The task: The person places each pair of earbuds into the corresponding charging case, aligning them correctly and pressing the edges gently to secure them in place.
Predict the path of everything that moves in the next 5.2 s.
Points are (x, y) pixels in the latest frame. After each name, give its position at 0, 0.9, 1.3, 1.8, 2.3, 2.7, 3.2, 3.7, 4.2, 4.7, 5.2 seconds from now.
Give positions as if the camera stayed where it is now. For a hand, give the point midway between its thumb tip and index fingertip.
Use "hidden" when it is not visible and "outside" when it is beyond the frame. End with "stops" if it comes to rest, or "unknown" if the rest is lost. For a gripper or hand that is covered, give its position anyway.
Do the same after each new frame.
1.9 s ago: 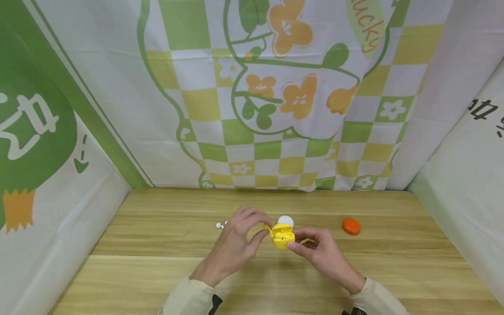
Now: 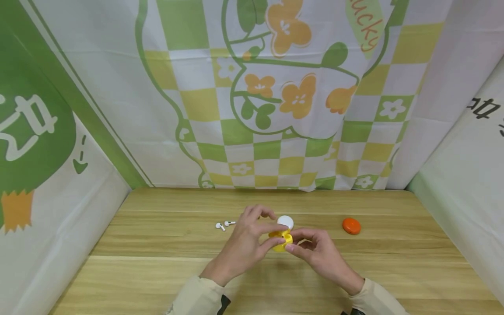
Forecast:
yellow charging case: (283, 242) (280, 238) (280, 239) (281, 240) (283, 248) (334, 246) (359, 246) stops
white charging case: (286, 222) (286, 222) (286, 222) (286, 222) (286, 222) (286, 222) (286, 222) (286, 222) (284, 223) (284, 226) (286, 235)
left hand: (279, 234) (267, 227) (269, 229) (270, 237) (271, 242) (245, 229) (234, 226) (229, 225) (225, 234) (239, 234) (263, 228)
right hand: (276, 239) (276, 239) (276, 240) (276, 236) (271, 247) (320, 244) (346, 243) (313, 230) (279, 222) (276, 226) (279, 235)

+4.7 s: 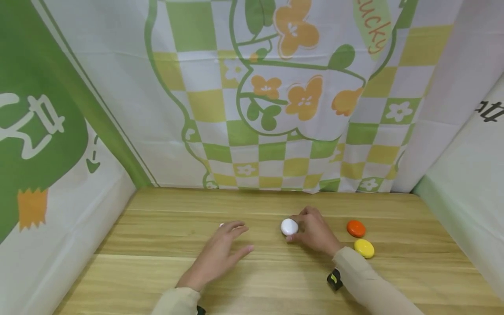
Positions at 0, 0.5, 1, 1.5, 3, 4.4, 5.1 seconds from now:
white charging case: (289, 227) (292, 236) (290, 240) (284, 245) (288, 240) (284, 238) (289, 237)
left hand: (243, 235) (267, 229) (278, 241) (274, 239) (275, 237) (272, 231) (229, 218)
right hand: (280, 227) (283, 236) (280, 241) (280, 241) (280, 241) (277, 242) (284, 242)

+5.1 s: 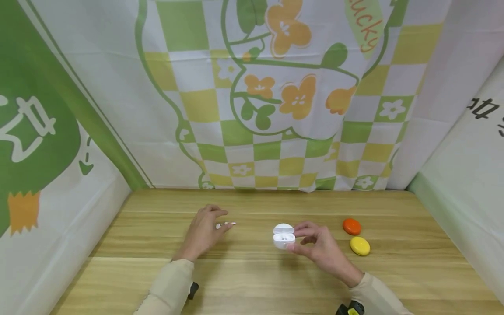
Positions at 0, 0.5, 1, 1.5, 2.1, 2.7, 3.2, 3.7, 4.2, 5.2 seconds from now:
white earbud: (218, 227) (220, 227) (220, 226) (257, 223) (274, 232) (277, 234) stops
left hand: (225, 218) (215, 225) (215, 225) (249, 221) (266, 229) (269, 231) (263, 228) (233, 222) (224, 222) (231, 219)

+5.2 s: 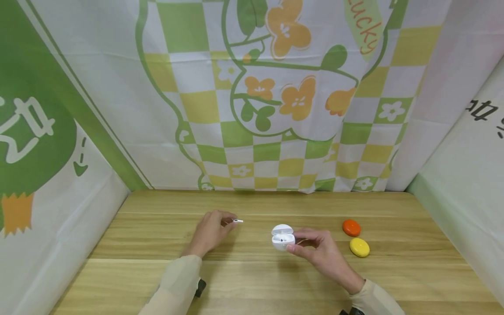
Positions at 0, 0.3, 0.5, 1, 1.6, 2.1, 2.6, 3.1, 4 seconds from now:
white earbud: (237, 220) (245, 224) (246, 224) (256, 220) (279, 230) (283, 233) (285, 238) (284, 237) hidden
left hand: (231, 221) (237, 223) (240, 223) (251, 218) (274, 230) (277, 233) (271, 223) (266, 226) (271, 234)

